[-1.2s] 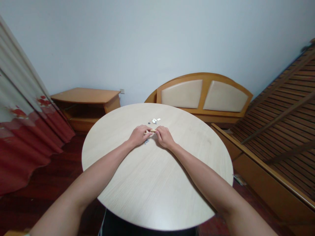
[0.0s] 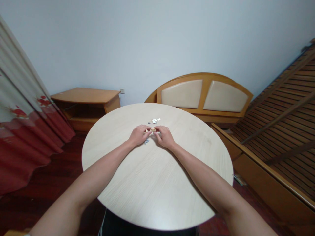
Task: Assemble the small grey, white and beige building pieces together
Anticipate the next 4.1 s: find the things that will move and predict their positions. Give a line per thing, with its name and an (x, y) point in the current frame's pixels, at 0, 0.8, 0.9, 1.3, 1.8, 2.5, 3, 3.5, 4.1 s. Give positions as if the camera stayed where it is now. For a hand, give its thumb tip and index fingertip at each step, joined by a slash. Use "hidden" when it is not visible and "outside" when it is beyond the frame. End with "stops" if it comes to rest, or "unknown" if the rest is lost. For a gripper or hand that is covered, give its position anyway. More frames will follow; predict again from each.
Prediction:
beige building piece: (153, 130) (152, 131) (151, 131) (145, 130) (146, 132) stops
white building piece: (158, 119) (158, 119) (158, 119) (158, 119) (158, 119) (158, 120) (168, 130) (152, 130) (153, 130)
left hand: (151, 132)/(152, 130) (151, 133)/(152, 131) (150, 132)/(151, 130) (144, 131)/(143, 130) (144, 133)/(144, 130) (142, 128)/(144, 130) (143, 128)/(144, 130) (152, 133)/(153, 132) (152, 132)/(152, 134)
right hand: (154, 133)/(153, 130) (154, 131)/(154, 134) (154, 131)/(153, 133) (156, 130)/(155, 132) (158, 129)/(156, 131) (162, 126)/(158, 121) (171, 131)/(169, 130) (154, 131)/(154, 132) (154, 131)/(153, 132)

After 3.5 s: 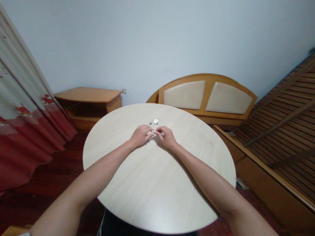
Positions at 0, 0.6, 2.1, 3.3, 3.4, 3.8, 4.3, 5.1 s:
white building piece: (154, 131) (155, 131) (155, 132) (154, 132) (157, 130) (165, 135) (163, 139) (163, 140)
left hand: (154, 134)/(154, 133) (153, 132)/(154, 135) (153, 134)/(153, 134) (153, 134)/(153, 132) (152, 133)/(152, 131) (148, 131)/(149, 130) (148, 131)/(149, 131) (146, 129)/(148, 129)
right hand: (155, 131)/(156, 133) (155, 132)/(155, 133) (156, 135)/(155, 133) (156, 133)/(156, 132) (159, 132)/(159, 131) (168, 136)/(167, 136) (167, 139)/(161, 140) (160, 125)/(158, 124)

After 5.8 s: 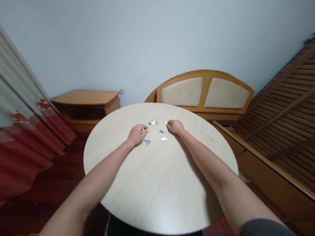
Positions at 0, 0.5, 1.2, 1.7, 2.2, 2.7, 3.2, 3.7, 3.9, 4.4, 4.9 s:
white building piece: (166, 123) (173, 130) (155, 133) (154, 132) (154, 132) (154, 133) (154, 133) (155, 133) (154, 132) (165, 131) (165, 137)
left hand: (146, 129)/(148, 130) (147, 130)/(149, 130) (154, 134)/(154, 135) (153, 133)/(152, 135) (153, 132)/(153, 134) (153, 134)/(154, 134) (154, 134)/(153, 134) (154, 134)/(152, 133) (154, 134)/(153, 132) (152, 132)/(152, 131) (151, 132)/(152, 131)
right hand: (167, 125)/(167, 124) (174, 131)/(174, 131) (155, 133)/(153, 133) (157, 132)/(155, 134) (156, 132)/(154, 132) (157, 133)/(155, 133) (156, 134)/(155, 134) (156, 134)/(155, 133) (157, 133)/(155, 133) (166, 133)/(166, 132) (168, 138)/(165, 138)

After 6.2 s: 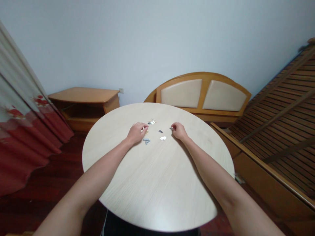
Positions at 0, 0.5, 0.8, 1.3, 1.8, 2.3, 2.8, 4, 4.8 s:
light grey building piece: (171, 128) (155, 132) (155, 132) (154, 131) (154, 132) (154, 132) (154, 132) (147, 140) (148, 141)
white building piece: (153, 123) (153, 123) (153, 123) (153, 123) (153, 123) (153, 123) (153, 123) (153, 123) (168, 127)
left hand: (147, 128)/(148, 129) (153, 133)/(153, 134) (153, 134)/(153, 133) (152, 132)/(152, 132) (152, 132)/(152, 131) (151, 132)/(151, 132) (151, 132)/(151, 132) (146, 127)/(147, 128) (145, 126)/(147, 127)
right hand: (173, 129)/(171, 128) (156, 132)/(156, 133) (157, 130)/(156, 131) (156, 132)/(154, 131) (156, 133)/(154, 132) (156, 133)/(155, 132) (156, 133)/(155, 132) (148, 142)/(148, 139) (168, 127)/(168, 129)

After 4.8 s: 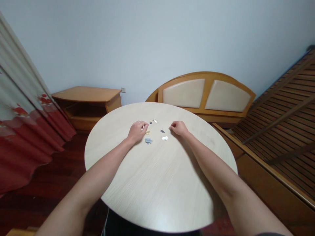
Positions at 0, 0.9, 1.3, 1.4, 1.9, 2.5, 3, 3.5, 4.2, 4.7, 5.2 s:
white building piece: (170, 127) (156, 132) (156, 131) (156, 131) (157, 131) (157, 131) (156, 131) (155, 133) (164, 137) stops
left hand: (147, 125)/(148, 127) (156, 132)/(155, 133) (156, 132)/(155, 133) (155, 132)/(155, 133) (155, 132)/(155, 132) (154, 132)/(155, 131) (154, 132)/(155, 131) (153, 132)/(154, 134) (152, 131)/(154, 131) (149, 128)/(151, 128) (147, 127)/(150, 127)
right hand: (170, 127)/(170, 129) (157, 133)/(156, 133) (157, 132)/(156, 134) (157, 132)/(156, 134) (157, 133)/(155, 132) (157, 133)/(156, 132) (157, 133)/(155, 132) (156, 133)/(154, 134) (164, 139)/(165, 138) (164, 127)/(162, 130) (162, 124)/(160, 126)

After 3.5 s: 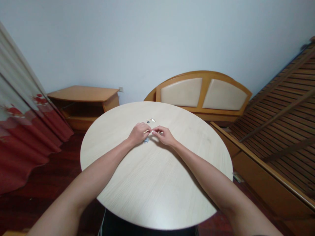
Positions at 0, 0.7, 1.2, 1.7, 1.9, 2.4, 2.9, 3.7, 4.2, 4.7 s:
white building piece: (152, 132) (161, 136) stops
small cream building piece: hidden hidden (155, 121) (156, 122) (164, 126) (171, 132) (159, 126) (152, 130) (152, 130) (139, 126)
left hand: (150, 131)/(151, 133) (148, 130)/(151, 130) (146, 127)/(148, 127) (144, 127)/(147, 126) (144, 127)/(147, 126) (144, 127)/(146, 127) (149, 131)/(150, 130) (152, 131)/(151, 131) (152, 131)/(152, 131) (138, 127)/(138, 127)
right hand: (152, 132)/(151, 133) (161, 138)/(162, 137) (160, 126)/(159, 129) (159, 124)/(157, 125) (166, 127)/(165, 127) (173, 130)/(172, 131) (159, 127)/(159, 126) (153, 130)/(153, 131) (153, 130)/(152, 131) (156, 127)/(155, 127)

